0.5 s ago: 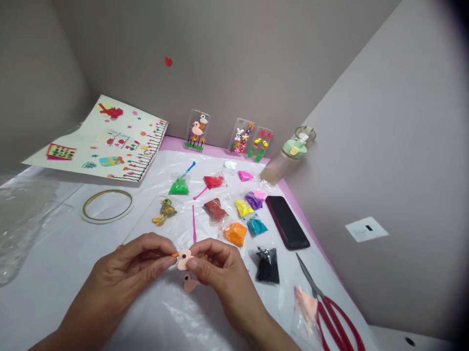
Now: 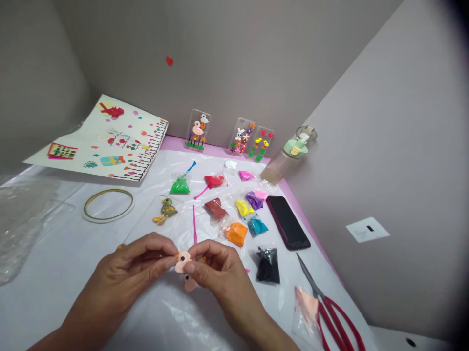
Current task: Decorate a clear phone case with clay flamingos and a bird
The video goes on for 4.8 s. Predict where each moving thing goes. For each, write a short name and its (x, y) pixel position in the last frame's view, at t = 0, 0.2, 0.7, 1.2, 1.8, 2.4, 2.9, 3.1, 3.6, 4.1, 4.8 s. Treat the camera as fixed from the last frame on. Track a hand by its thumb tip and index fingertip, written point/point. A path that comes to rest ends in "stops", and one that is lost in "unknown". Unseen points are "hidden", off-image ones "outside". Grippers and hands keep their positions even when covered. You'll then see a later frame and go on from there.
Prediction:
pale pink clay flamingo: (183, 261) (186, 261) (184, 262) (185, 262) (184, 264) (184, 266) (184, 266) (184, 265) (186, 260) (185, 257) (187, 248)
left hand: (179, 258)/(174, 259) (177, 257)/(173, 251) (178, 256)/(174, 265) (175, 260)/(180, 259) (170, 263)/(178, 259) (169, 263)/(179, 262) (172, 261)/(179, 260) (171, 265)/(180, 259) (177, 260)/(175, 240) (176, 256)/(173, 238) (168, 242)/(164, 227)
right hand: (175, 268)/(181, 262) (176, 266)/(182, 261) (174, 267)/(179, 264) (177, 264)/(179, 261) (174, 269)/(178, 265) (174, 271)/(178, 267) (174, 271)/(178, 267) (175, 267)/(180, 266) (178, 263)/(187, 257) (174, 264)/(180, 262) (189, 252)/(187, 257)

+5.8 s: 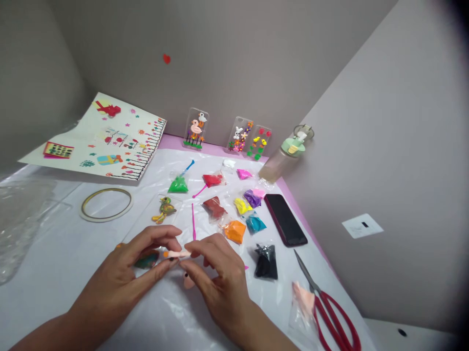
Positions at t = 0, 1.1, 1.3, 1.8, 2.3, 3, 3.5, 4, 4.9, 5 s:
pale pink clay flamingo: (177, 253) (177, 252) (178, 253) (178, 253) (181, 254) (191, 244) hidden hidden (191, 244) (191, 244)
left hand: (174, 254)/(175, 236) (175, 247)/(174, 230) (177, 248)/(176, 231) (178, 251)/(175, 233) (181, 254)/(177, 235) (175, 247)/(173, 233) (187, 272)/(193, 256) (181, 267)/(189, 268) (176, 257)/(180, 258) (176, 258)/(179, 257)
right hand: (180, 261)/(182, 253) (189, 259)/(182, 258) (191, 258)/(182, 260) (193, 260)/(183, 260) (180, 262)/(180, 263) (194, 248)/(195, 255) (193, 253)/(183, 239) (181, 271)/(177, 237) (185, 294)/(191, 283) (189, 286)/(191, 283)

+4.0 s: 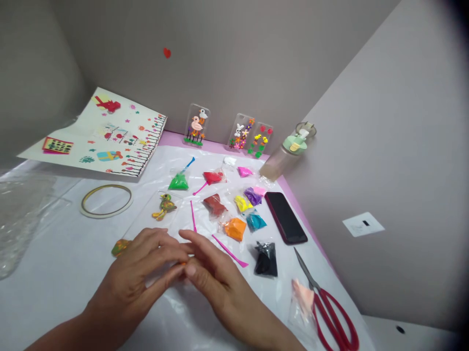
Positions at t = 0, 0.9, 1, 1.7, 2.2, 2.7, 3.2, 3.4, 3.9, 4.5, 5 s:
pale pink clay flamingo: (189, 277) (189, 277) (189, 276) (197, 259) (194, 260) stops
left hand: (182, 263)/(190, 265) (177, 253)/(180, 255) (177, 255)/(180, 254) (174, 260)/(172, 255) (178, 262)/(180, 255) (179, 262)/(182, 260) (177, 263)/(180, 260) (178, 265)/(179, 262) (180, 262)/(179, 256) (176, 261)/(180, 259) (173, 262)/(180, 257)
right hand: (182, 267)/(178, 234) (186, 290)/(191, 279) (190, 282)/(191, 279) (186, 268)/(188, 265) (184, 269)/(184, 263) (184, 269)/(185, 266) (183, 271)/(184, 267) (182, 273)/(184, 267) (178, 273)/(184, 266) (176, 273)/(183, 269) (178, 272)/(183, 270)

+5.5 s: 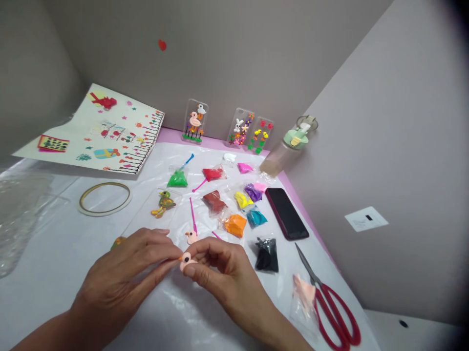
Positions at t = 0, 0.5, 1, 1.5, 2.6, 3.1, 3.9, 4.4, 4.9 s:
left hand: (172, 260)/(180, 257) (171, 257)/(178, 256) (174, 259)/(179, 251) (179, 256)/(177, 255) (176, 257)/(178, 250) (179, 258)/(180, 259) (174, 260)/(179, 257) (171, 257)/(177, 257) (181, 257)/(179, 241)
right hand: (173, 272)/(180, 267) (175, 268)/(181, 266) (188, 260)/(185, 261) (185, 262)/(182, 263) (182, 267)/(181, 265) (185, 264)/(182, 263) (182, 266)/(181, 264) (183, 266)/(181, 266) (178, 266)/(184, 255)

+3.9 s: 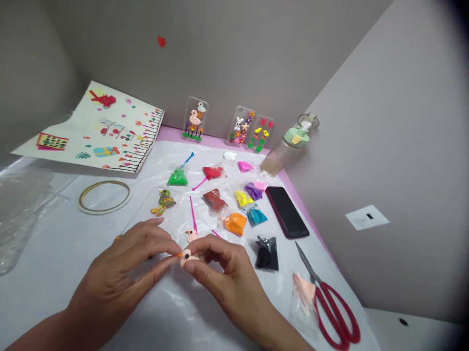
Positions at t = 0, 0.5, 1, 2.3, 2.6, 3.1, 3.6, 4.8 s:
pale pink clay flamingo: (192, 235) (192, 235) (192, 235) (192, 235) (192, 235) (192, 235) (191, 236) (183, 251)
pale pink clay flamingo: (188, 257) (187, 258) (189, 256) (181, 252) stops
tiny orange clay beak: (180, 254) (180, 255) (180, 251) (176, 246) (170, 247) (173, 245) (173, 245) hidden
left hand: (174, 258)/(179, 256) (171, 256)/(177, 255) (181, 255)/(179, 240) (148, 220)/(145, 214) (147, 220)/(145, 213) (149, 215)/(142, 215) (148, 220)/(143, 216) (164, 251)/(176, 248)
right hand: (182, 264)/(181, 262) (182, 264)/(181, 264) (178, 264)/(183, 253) (182, 254)/(183, 263) (176, 253)/(182, 264) (195, 243)/(196, 247) (196, 242)/(194, 244) (170, 273)/(183, 248)

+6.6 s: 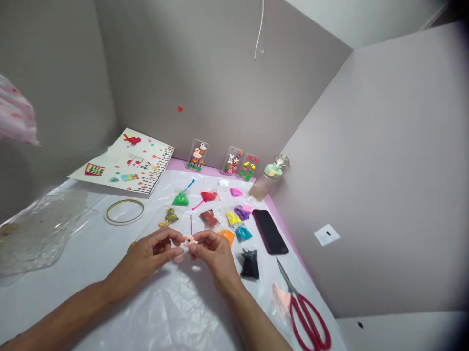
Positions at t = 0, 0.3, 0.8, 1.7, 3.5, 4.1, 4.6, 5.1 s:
bag of orange clay: (227, 237) (227, 237) (227, 237) (227, 237) (212, 241) (197, 248) (196, 250) (220, 234)
left hand: (185, 245)/(182, 244) (185, 245)/(183, 251) (185, 247)/(182, 249) (161, 216)/(159, 221) (176, 245)/(176, 243) (181, 253)/(189, 248) (182, 252)/(185, 259) unknown
right hand: (186, 245)/(192, 242) (181, 250)/(187, 245) (187, 245)/(187, 247) (194, 251)/(188, 249) (207, 248)/(214, 237) (193, 252)/(199, 243) (189, 256)/(194, 247) (216, 231)/(219, 228)

